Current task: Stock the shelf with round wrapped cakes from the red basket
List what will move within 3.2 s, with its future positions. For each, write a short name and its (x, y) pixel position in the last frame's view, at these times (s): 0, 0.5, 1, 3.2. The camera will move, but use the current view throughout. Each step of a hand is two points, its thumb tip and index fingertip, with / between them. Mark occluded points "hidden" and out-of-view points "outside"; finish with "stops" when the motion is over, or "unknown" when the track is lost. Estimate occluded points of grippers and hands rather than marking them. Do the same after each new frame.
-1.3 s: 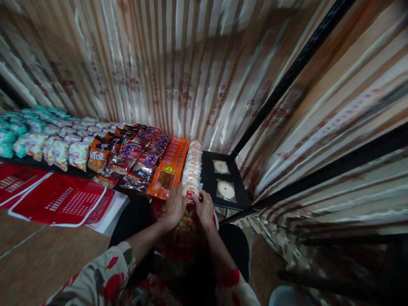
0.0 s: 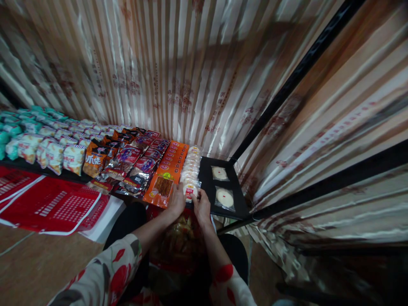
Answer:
left hand: (185, 196)/(184, 184) (185, 197)/(185, 184) (187, 193)/(181, 178) (192, 154)/(193, 154)
right hand: (193, 194)/(195, 190) (190, 195)/(195, 186) (202, 186)/(204, 182) (210, 152)/(202, 150)

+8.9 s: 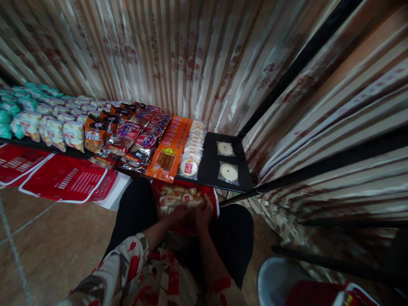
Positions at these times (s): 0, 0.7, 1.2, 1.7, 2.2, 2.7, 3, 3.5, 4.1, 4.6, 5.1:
round white wrapped cake with red label: (194, 204) (185, 202) (189, 203) (188, 207) (186, 212) (195, 201) (197, 194) (212, 174) (224, 140) (219, 133) (215, 131)
left hand: (193, 211)/(195, 209) (183, 206)/(185, 201) (187, 205)/(187, 199) (187, 209)/(186, 197) (179, 212)/(185, 192) (196, 205)/(195, 196) (198, 195)/(197, 187) (212, 173)/(210, 167) (223, 146)/(224, 139) (223, 137)/(222, 135) (219, 135)/(219, 133)
right hand: (203, 204)/(202, 197) (195, 202)/(193, 199) (195, 204)/(195, 202) (198, 216)/(196, 212) (197, 224)/(191, 220) (195, 215)/(192, 213) (202, 207)/(198, 201) (220, 177)/(214, 176) (230, 144)/(228, 145) (224, 135)/(222, 136) (221, 132)/(220, 134)

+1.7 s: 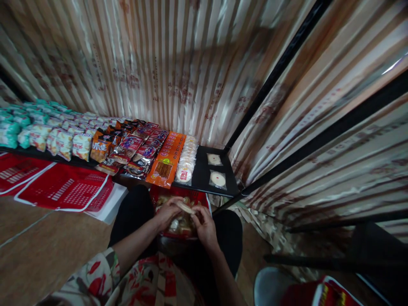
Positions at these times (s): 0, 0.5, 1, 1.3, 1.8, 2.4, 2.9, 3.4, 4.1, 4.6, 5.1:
round white wrapped cake with red label: (185, 207) (183, 209) (191, 200) (192, 194) (204, 178) (213, 152) (208, 146) (206, 145) stops
left hand: (183, 209)/(183, 200) (177, 210)/(182, 194) (191, 203)/(190, 197) (192, 195)/(192, 190) (203, 177)/(202, 173) (212, 157)/(213, 151) (212, 150)/(211, 148) (209, 148)/(209, 146) (208, 148)/(205, 148) (212, 157)/(214, 155) (216, 168)/(215, 160)
right hand: (193, 215)/(192, 212) (192, 221)/(187, 218) (191, 214)/(187, 212) (197, 206)/(193, 201) (210, 180)/(206, 181) (218, 155)/(217, 156) (213, 148)/(212, 149) (211, 146)/(210, 147) (209, 146)/(208, 147) (220, 154)/(221, 154) (222, 159)/(223, 159)

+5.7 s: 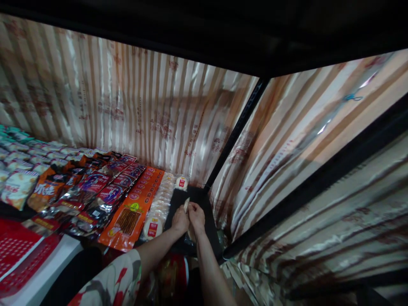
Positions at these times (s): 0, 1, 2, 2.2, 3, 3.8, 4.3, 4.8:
round white wrapped cake with red label: (187, 205) (183, 208) (190, 209) (188, 205) (184, 193) (182, 187) stops
left hand: (187, 213)/(187, 209) (179, 210)/(181, 205) (183, 206)/(185, 197) (183, 207)/(184, 196) (185, 207)/(183, 195) (186, 200)/(182, 191) (185, 199)/(181, 190) (187, 202)/(183, 195)
right hand: (191, 206)/(189, 205) (191, 214)/(192, 198) (192, 209)/(194, 210) (191, 206)/(192, 205) (188, 194)/(188, 194) (186, 189)/(186, 188) (185, 188)/(186, 187) (189, 193)/(191, 191)

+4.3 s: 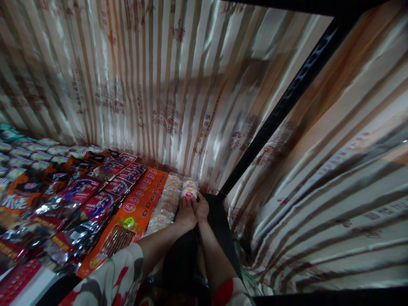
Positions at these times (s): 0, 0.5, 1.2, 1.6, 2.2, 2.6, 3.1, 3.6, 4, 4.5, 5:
round white wrapped cake with red label: (204, 268) (204, 268) (204, 268) (204, 268) (205, 268) (202, 265) (195, 269) (192, 279) (194, 274) (196, 258) (192, 234)
left hand: (193, 213)/(189, 199) (196, 218)/(190, 206) (190, 256)/(191, 246) (176, 299)/(180, 287) outside/(198, 269) (196, 291)/(199, 266) (187, 276)/(187, 270) (187, 278)/(193, 267) (192, 267)/(196, 262) (187, 258)/(193, 238) (188, 273)/(192, 239)
right hand: (193, 196)/(194, 193) (198, 203)/(201, 199) (195, 231)/(194, 222) (181, 264)/(180, 250) (210, 288)/(217, 270) (210, 290)/(211, 270) (200, 284)/(198, 266) (202, 283)/(204, 257) (200, 276)/(201, 261) (200, 257)/(199, 252) (198, 234)/(197, 231)

